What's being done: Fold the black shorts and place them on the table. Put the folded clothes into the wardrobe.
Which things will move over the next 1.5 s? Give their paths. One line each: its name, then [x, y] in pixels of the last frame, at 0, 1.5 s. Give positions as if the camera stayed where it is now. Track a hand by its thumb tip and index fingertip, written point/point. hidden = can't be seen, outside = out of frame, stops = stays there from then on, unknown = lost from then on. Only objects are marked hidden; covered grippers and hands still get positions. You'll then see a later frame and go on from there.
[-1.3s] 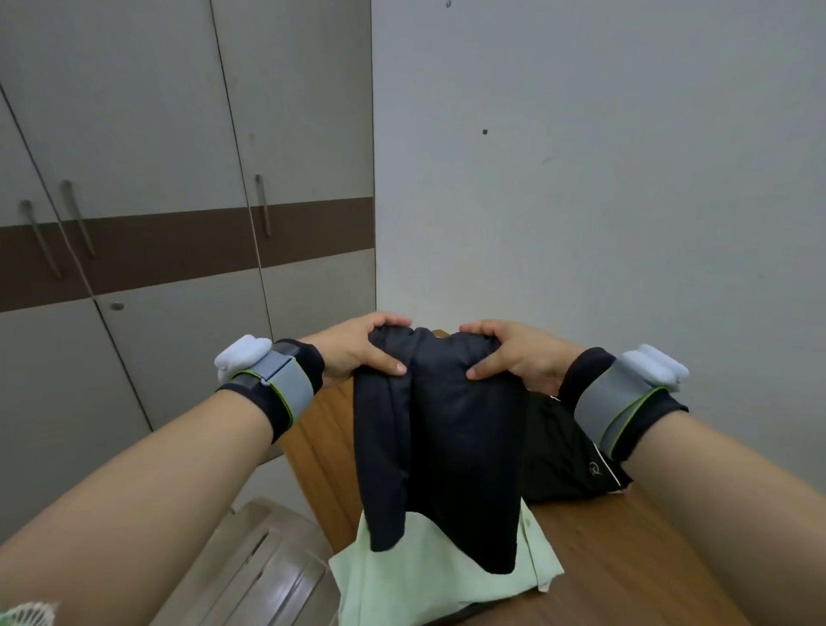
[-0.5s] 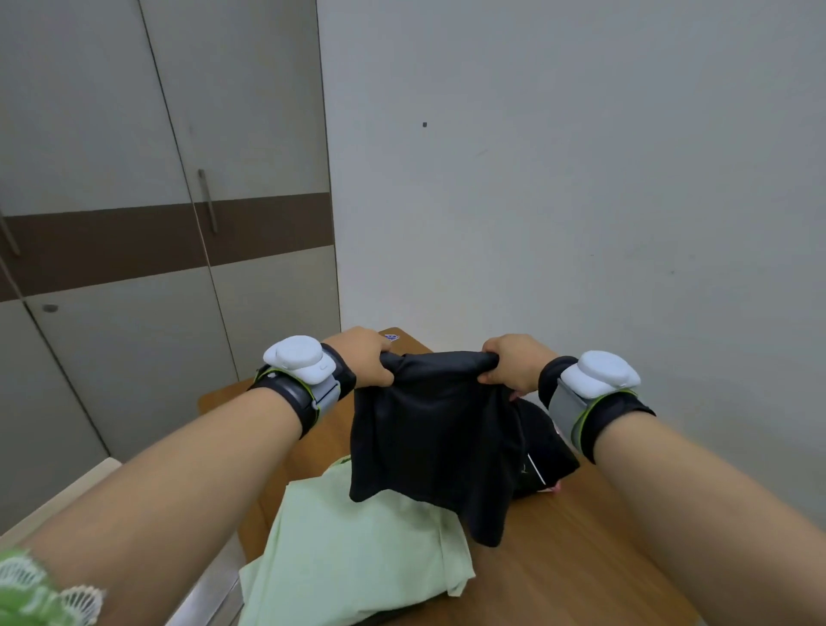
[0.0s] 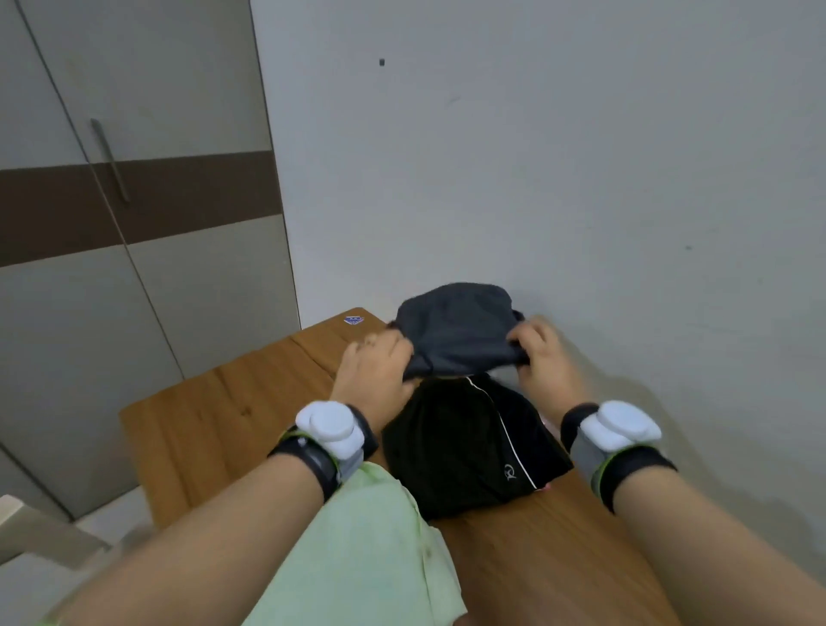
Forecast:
dark grey shorts: [458, 329] [469, 444]
folded light green and olive clothes: [368, 561] [316, 569]
left hand: [405, 392]/[404, 369] [270, 556]/[212, 598]
right hand: [531, 380]/[509, 360] [357, 571]/[351, 564]

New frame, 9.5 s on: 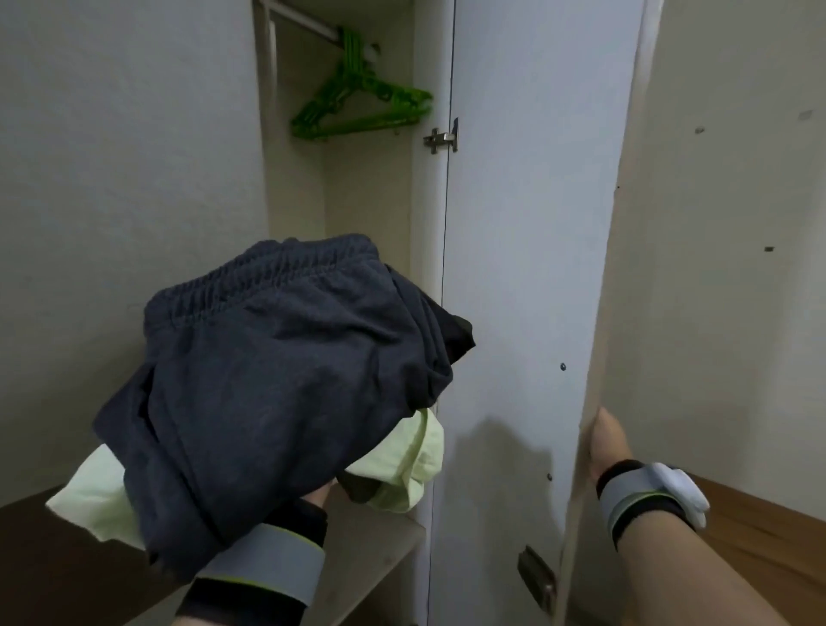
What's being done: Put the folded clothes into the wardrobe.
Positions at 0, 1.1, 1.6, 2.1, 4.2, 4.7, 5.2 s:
dark grey shorts: hidden [389, 264] [340, 256] [301, 251] [347, 288] [364, 287] [364, 287]
black shorts with white piping: hidden [317, 255] [277, 259] [242, 263] [384, 290] stops
folded light green and olive clothes: hidden hidden hidden [290, 295] hidden [249, 287] [250, 306]

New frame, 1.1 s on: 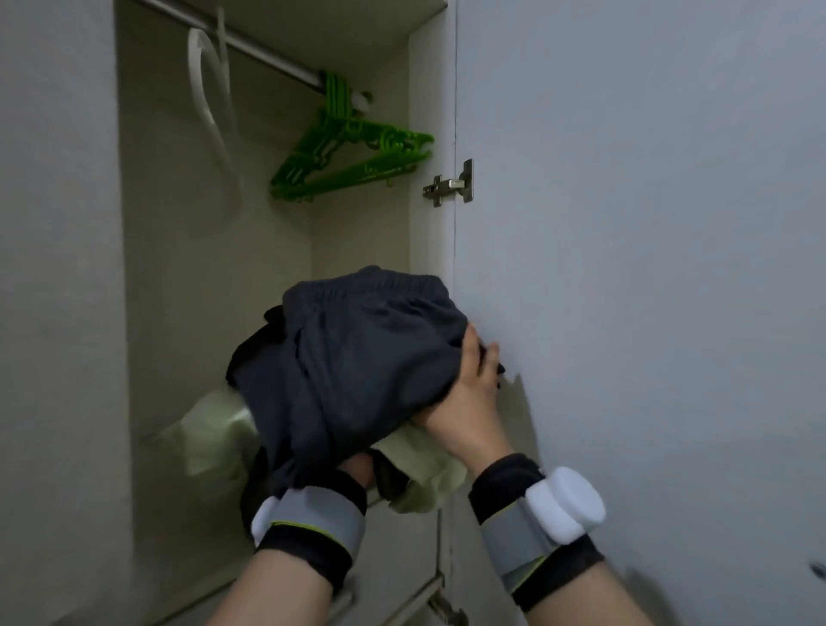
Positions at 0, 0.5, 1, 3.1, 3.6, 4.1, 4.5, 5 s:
dark grey shorts: [361, 368] [291, 353] [240, 342] [319, 388] [334, 394] stops
black shorts with white piping: [256, 351] [198, 357] [150, 362] [374, 384] stops
folded light green and olive clothes: hidden hidden [213, 413] hidden [139, 407] [149, 433] [169, 454] [169, 454]

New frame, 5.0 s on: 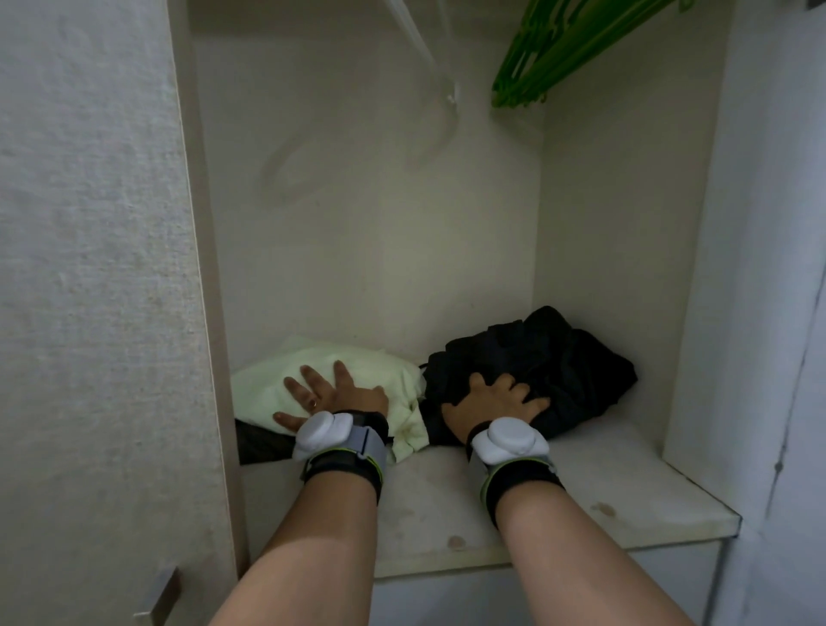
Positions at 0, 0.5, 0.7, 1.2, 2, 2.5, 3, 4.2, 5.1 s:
grey wardrobe door with brown stripe: [798, 490] [798, 490] [798, 490] [798, 490] outside hidden [569, 393] [567, 457] [551, 425]
left hand: [379, 384]/[333, 359] [391, 381]/[343, 350] [433, 356]/[385, 307] [437, 454]/[406, 297] [346, 609]/[314, 326] unknown
right hand: [449, 405]/[474, 386] [447, 401]/[473, 373] [455, 377]/[490, 340] [600, 435]/[695, 315] unknown

